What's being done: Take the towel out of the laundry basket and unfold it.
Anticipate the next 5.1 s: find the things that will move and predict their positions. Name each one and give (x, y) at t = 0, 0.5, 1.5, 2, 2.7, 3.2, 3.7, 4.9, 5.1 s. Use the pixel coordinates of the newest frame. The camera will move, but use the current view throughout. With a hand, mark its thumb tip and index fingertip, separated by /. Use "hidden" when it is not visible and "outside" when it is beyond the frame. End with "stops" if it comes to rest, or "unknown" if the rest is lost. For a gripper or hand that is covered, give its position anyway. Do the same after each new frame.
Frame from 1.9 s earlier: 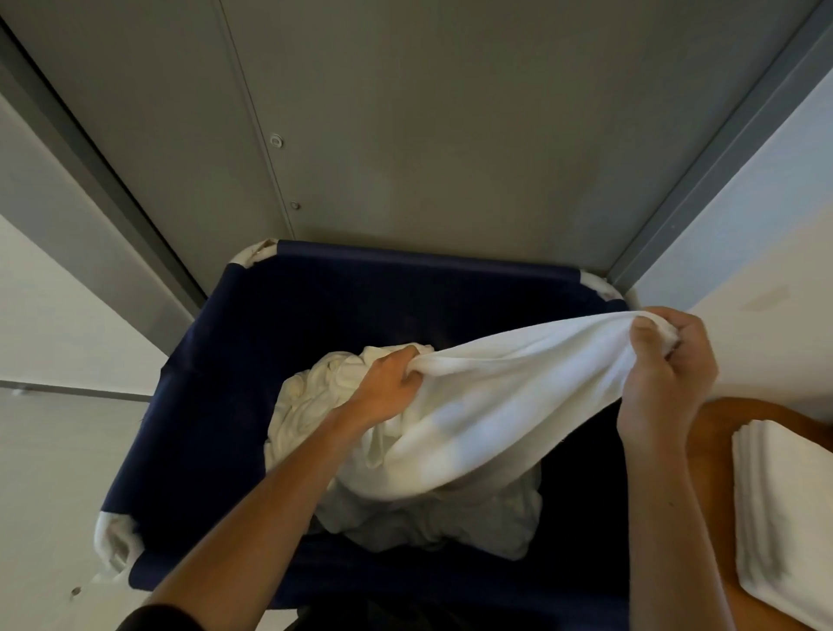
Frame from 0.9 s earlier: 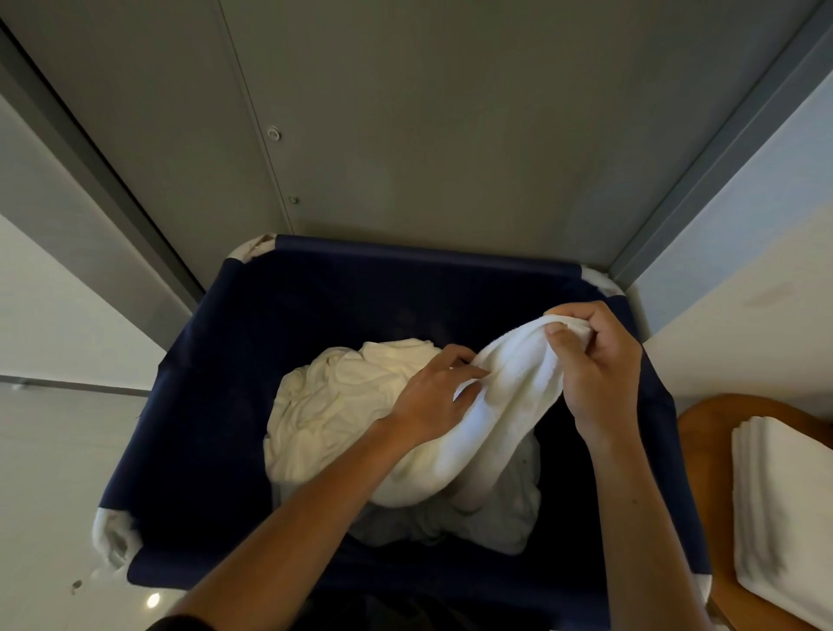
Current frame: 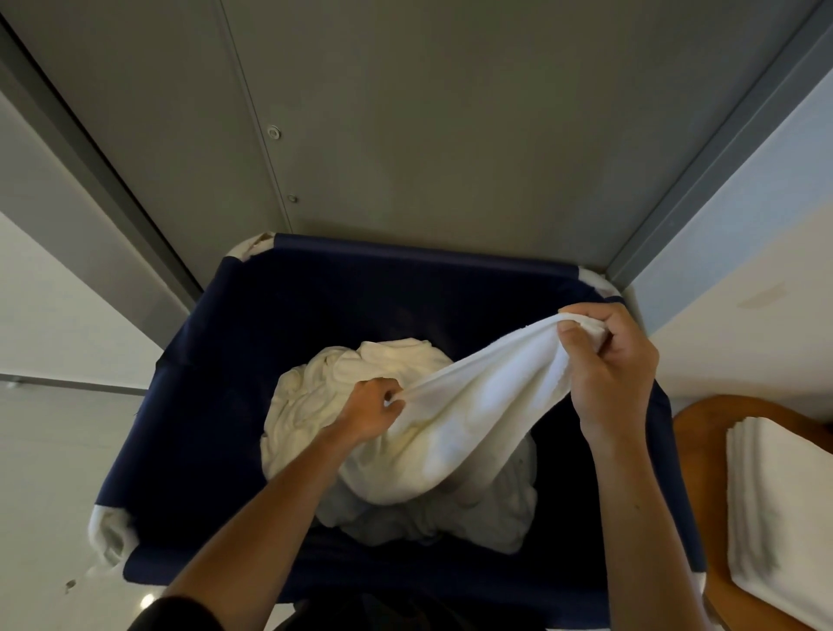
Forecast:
white towel: (475, 416) (479, 414) (444, 424) (434, 416) (452, 421) (449, 417) (421, 405) (411, 437) (432, 428)
left hand: (402, 397)/(400, 403) (398, 393)/(397, 396) (399, 394)/(399, 394) (368, 383)/(359, 379) (415, 379)/(408, 372) (343, 404)/(347, 398) (328, 387)/(327, 402) (394, 377)/(403, 384) (365, 409)/(372, 399)
right hand: (564, 325)/(562, 309) (595, 325)/(595, 313) (485, 384)/(481, 387) (489, 365)/(484, 367) (481, 379)/(476, 379) (511, 360)/(505, 360) (506, 359)/(502, 356) (463, 393)/(460, 388) (490, 374)/(486, 358)

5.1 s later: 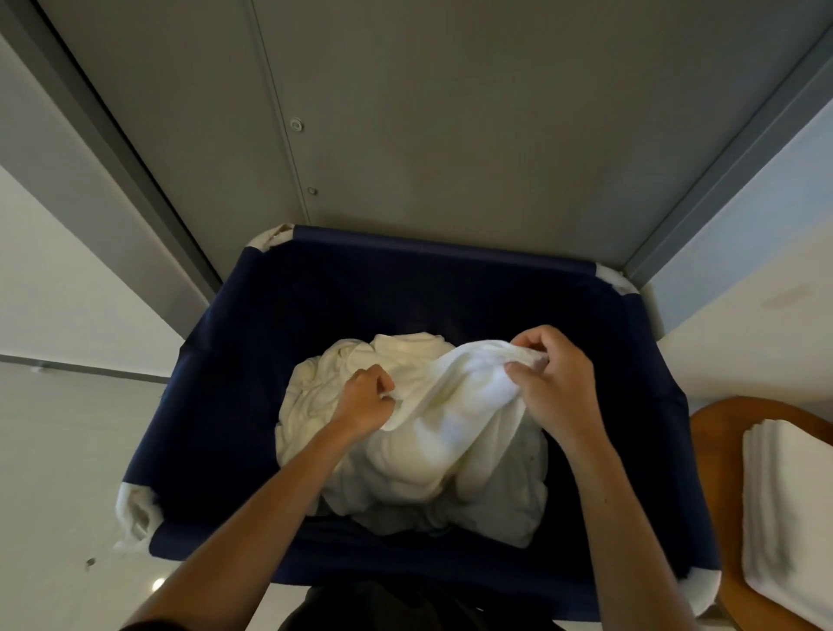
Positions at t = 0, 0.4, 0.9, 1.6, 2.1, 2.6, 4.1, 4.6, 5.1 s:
white towel: (452, 416) (463, 408) (477, 407) (440, 345) (444, 358) (446, 401) outside outside outside
left hand: (384, 397)/(391, 387) (382, 405)/(388, 381) (382, 396)/(389, 380) (317, 251)/(318, 264) (308, 250)/(319, 248) (364, 330)/(363, 299) outside outside outside
right hand: (511, 364)/(508, 347) (534, 351)/(535, 333) (554, 350)/(556, 334) (612, 310)/(616, 294) (591, 324)/(599, 297) (597, 381)/(623, 367) outside outside outside

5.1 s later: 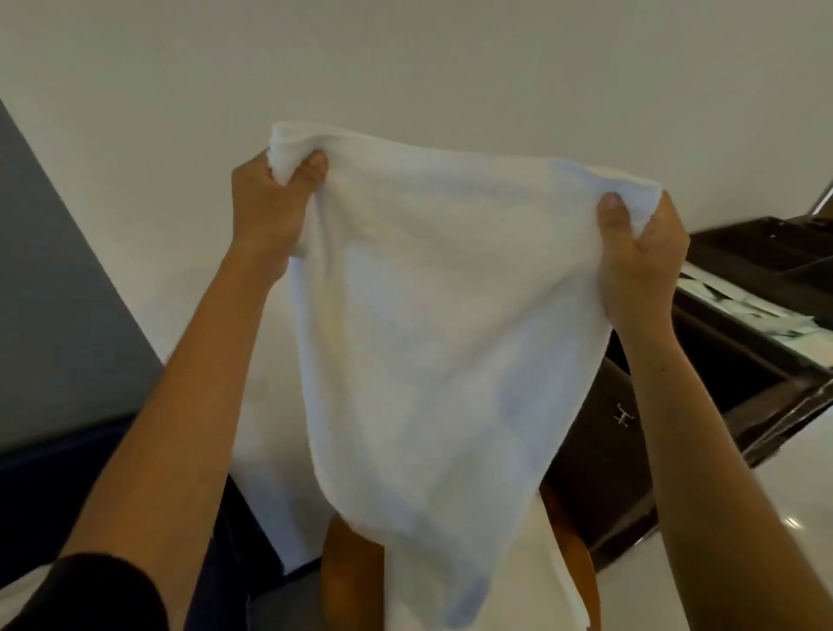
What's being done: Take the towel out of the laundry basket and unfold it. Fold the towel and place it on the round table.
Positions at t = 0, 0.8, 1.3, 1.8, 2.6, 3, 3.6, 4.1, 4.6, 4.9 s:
white towel: (442, 338) (527, 397) (532, 493) (486, 518) (468, 541) (470, 544) (470, 545) (470, 543) (472, 541) (490, 553)
stack of folded white towels: (521, 585) (521, 585) (521, 585) (521, 585) (521, 585) (507, 581) (486, 574) (470, 569) (472, 567) (489, 578)
left hand: (321, 157)/(312, 149) (398, 303)/(395, 302) (415, 429)/(415, 428) (404, 432)/(402, 432) (398, 573)/(376, 561) (400, 590)/(383, 583) (425, 542)/(382, 539) (424, 539)/(392, 554) (434, 536)/(408, 548) (447, 547)/(410, 564)
right hand: (616, 189)/(614, 197) (664, 307)/(661, 301) (642, 429)/(642, 418) (559, 437)/(562, 440) (546, 565)/(553, 553) (563, 579)/(570, 582) (517, 547)/(543, 530) (517, 549)/(534, 550) (519, 547)/(534, 540) (531, 542)/(561, 530)

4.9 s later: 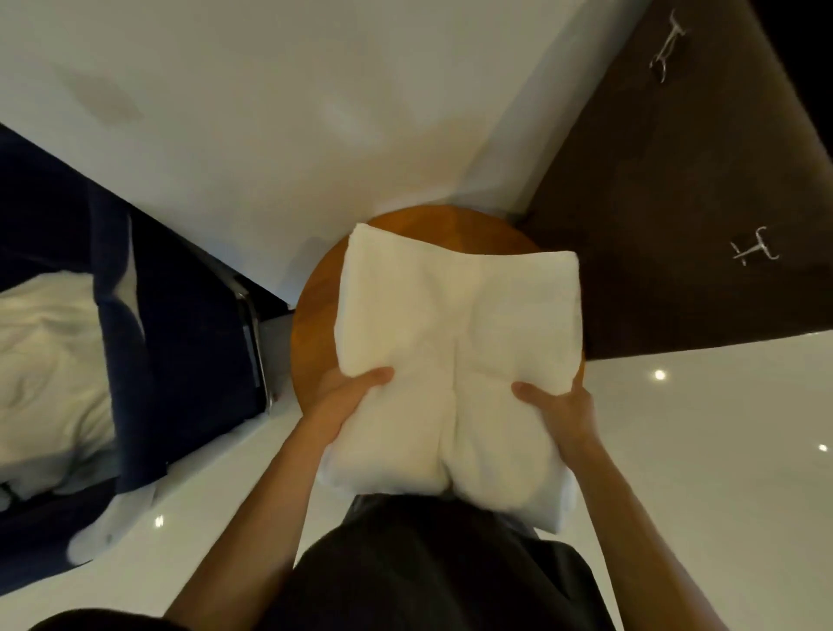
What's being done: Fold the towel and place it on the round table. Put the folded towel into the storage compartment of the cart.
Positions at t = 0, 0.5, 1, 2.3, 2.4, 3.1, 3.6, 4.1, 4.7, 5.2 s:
white towel: (456, 371) (529, 419) (612, 517) outside outside outside outside outside outside outside
stack of folded white towels: (456, 380) (536, 432) (624, 533) outside outside outside outside outside outside outside
left hand: (399, 361)/(365, 357) (470, 450)/(431, 448) (594, 601)/(530, 573) outside outside outside outside outside outside outside
right hand: (509, 376)/(557, 359) (610, 425)/(623, 393) (706, 517)/(706, 475) outside outside outside outside outside outside outside

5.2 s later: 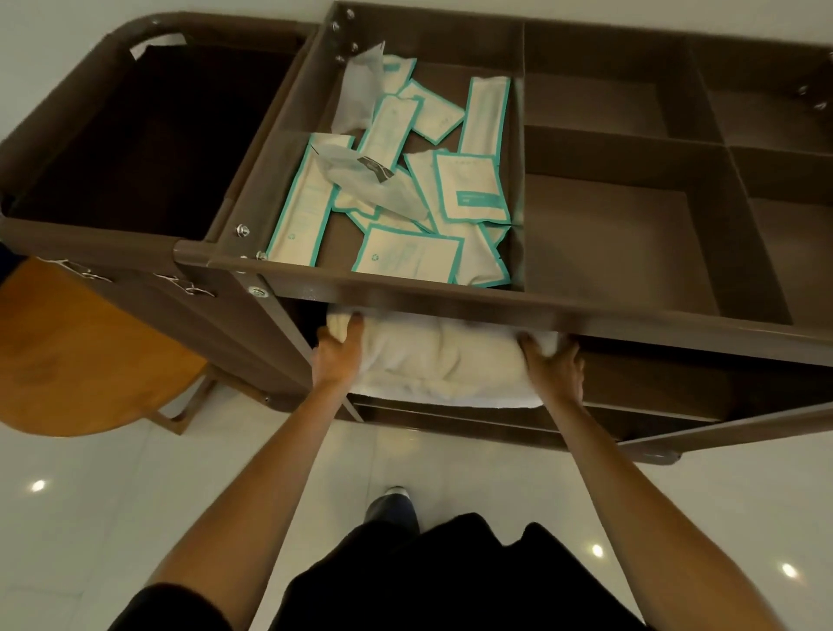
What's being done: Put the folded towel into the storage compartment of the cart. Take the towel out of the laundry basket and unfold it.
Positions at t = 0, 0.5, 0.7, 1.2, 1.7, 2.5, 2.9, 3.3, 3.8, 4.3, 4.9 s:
white towel: (445, 356) (443, 352) (438, 347) (434, 338) (434, 338) (434, 338) hidden hidden hidden hidden hidden
stack of folded white towels: (445, 366) (443, 361) (438, 355) (434, 349) (434, 349) (434, 349) hidden hidden hidden hidden hidden
left hand: (357, 315)/(331, 325) (386, 345)/(375, 311) (376, 323)/(364, 307) (364, 370)/(363, 316) (341, 525)/(340, 518) outside outside outside outside outside outside
right hand: (521, 334)/(566, 337) (511, 343)/(538, 325) (507, 336)/(513, 325) (492, 363)/(515, 336) (440, 476)/(445, 467) (108, 580)/(139, 555) outside outside outside outside outside

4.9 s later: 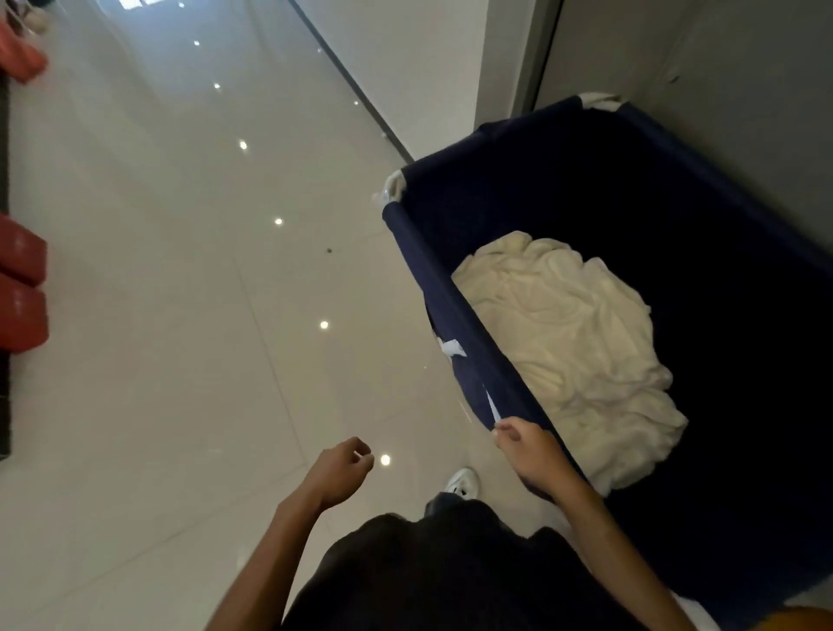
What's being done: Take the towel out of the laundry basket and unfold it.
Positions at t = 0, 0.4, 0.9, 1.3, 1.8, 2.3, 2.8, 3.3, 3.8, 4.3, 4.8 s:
white towel: hidden hidden hidden hidden (562, 277) (549, 268) (572, 278) (608, 292) (603, 288) (607, 260) (603, 257)
left hand: (371, 452)/(370, 452) (438, 298)/(440, 302) (489, 247)/(483, 250) (478, 269)/(476, 270) (475, 282)/(470, 281) (526, 268)/(532, 269) (584, 283)/(590, 278) (627, 285)/(642, 285) (702, 249)/(694, 253) (648, 252)/(657, 242) (656, 208)/(665, 223)
right hand: (495, 432)/(494, 426) (532, 333)/(529, 338) (547, 289)/(543, 298) (547, 272)/(552, 275) (557, 273)/(564, 270) (558, 280)/(558, 284) (600, 280)/(604, 280) (662, 234)/(662, 246) (658, 259)/(712, 240) (690, 223)/(692, 212) (670, 246)/(695, 228)

